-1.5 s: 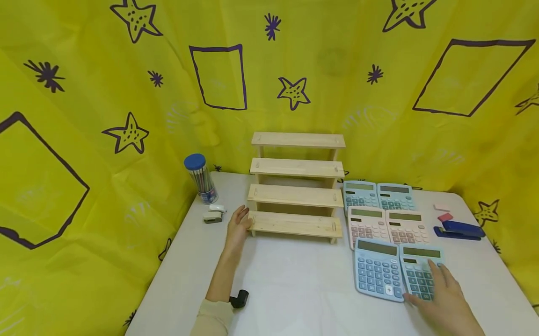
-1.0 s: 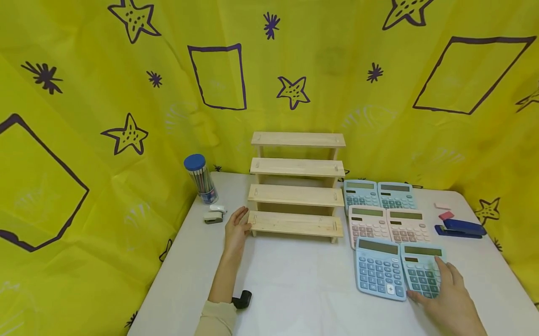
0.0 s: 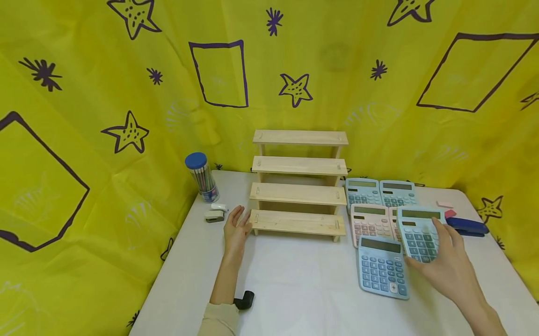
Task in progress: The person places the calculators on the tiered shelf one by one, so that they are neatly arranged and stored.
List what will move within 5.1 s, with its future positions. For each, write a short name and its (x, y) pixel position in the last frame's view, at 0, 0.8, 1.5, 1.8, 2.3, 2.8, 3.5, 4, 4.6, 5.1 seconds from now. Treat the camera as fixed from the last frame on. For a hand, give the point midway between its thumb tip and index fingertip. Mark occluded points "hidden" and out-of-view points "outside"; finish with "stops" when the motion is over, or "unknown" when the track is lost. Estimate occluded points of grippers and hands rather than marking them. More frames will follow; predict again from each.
light teal calculator: (424, 235) (329, 150) (283, 131) stops
blue calculator: (382, 268) (382, 268) (382, 268) (382, 268) (382, 268) (382, 268) (380, 260) (379, 242) (339, 147) (320, 130)
right hand: (427, 238) (330, 153) (276, 131) (274, 131) (305, 158) (362, 223) (377, 267) (380, 247) (340, 151) (319, 130)

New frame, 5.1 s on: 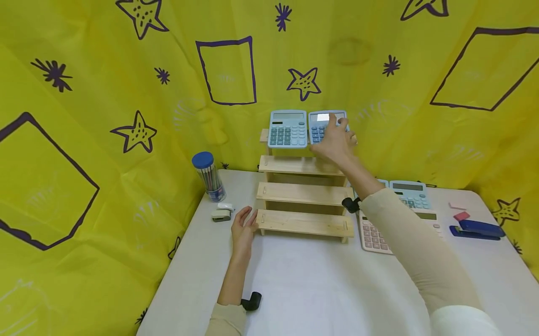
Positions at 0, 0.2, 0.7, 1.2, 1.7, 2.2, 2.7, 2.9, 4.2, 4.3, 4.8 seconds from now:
pink calculator: (433, 225) (433, 225) (433, 225) (433, 225) (426, 235) (422, 224) (344, 189) (314, 182) (286, 163) stops
right hand: (327, 129) (325, 130) (360, 163) (413, 235) (423, 240) (421, 228) (344, 197) (315, 190) (293, 175) (303, 181) (371, 211)

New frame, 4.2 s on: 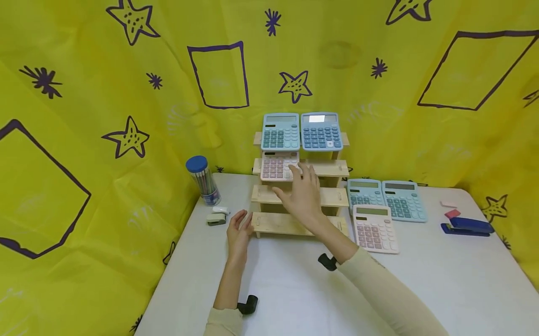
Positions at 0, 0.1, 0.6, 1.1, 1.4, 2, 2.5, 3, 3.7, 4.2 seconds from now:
pink calculator: (375, 229) (375, 229) (375, 229) (374, 227) (374, 227) (360, 194) (320, 170) stops
right hand: (286, 177) (296, 182) (363, 211) (373, 234) (378, 230) (365, 198) (322, 176) (316, 165) (379, 195) (403, 208)

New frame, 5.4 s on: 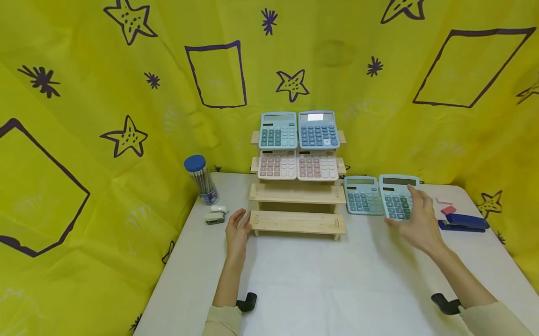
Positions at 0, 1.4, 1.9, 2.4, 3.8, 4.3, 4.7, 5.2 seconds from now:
light teal calculator: (400, 198) (295, 202) (282, 197) (276, 192) stops
light teal calculator: (363, 195) (363, 195) (363, 195) (363, 195) (361, 195) (361, 193) (370, 196) (356, 211)
right hand: (404, 203) (295, 208) (276, 200) (272, 197) (364, 199) (364, 198) (375, 198) (364, 216)

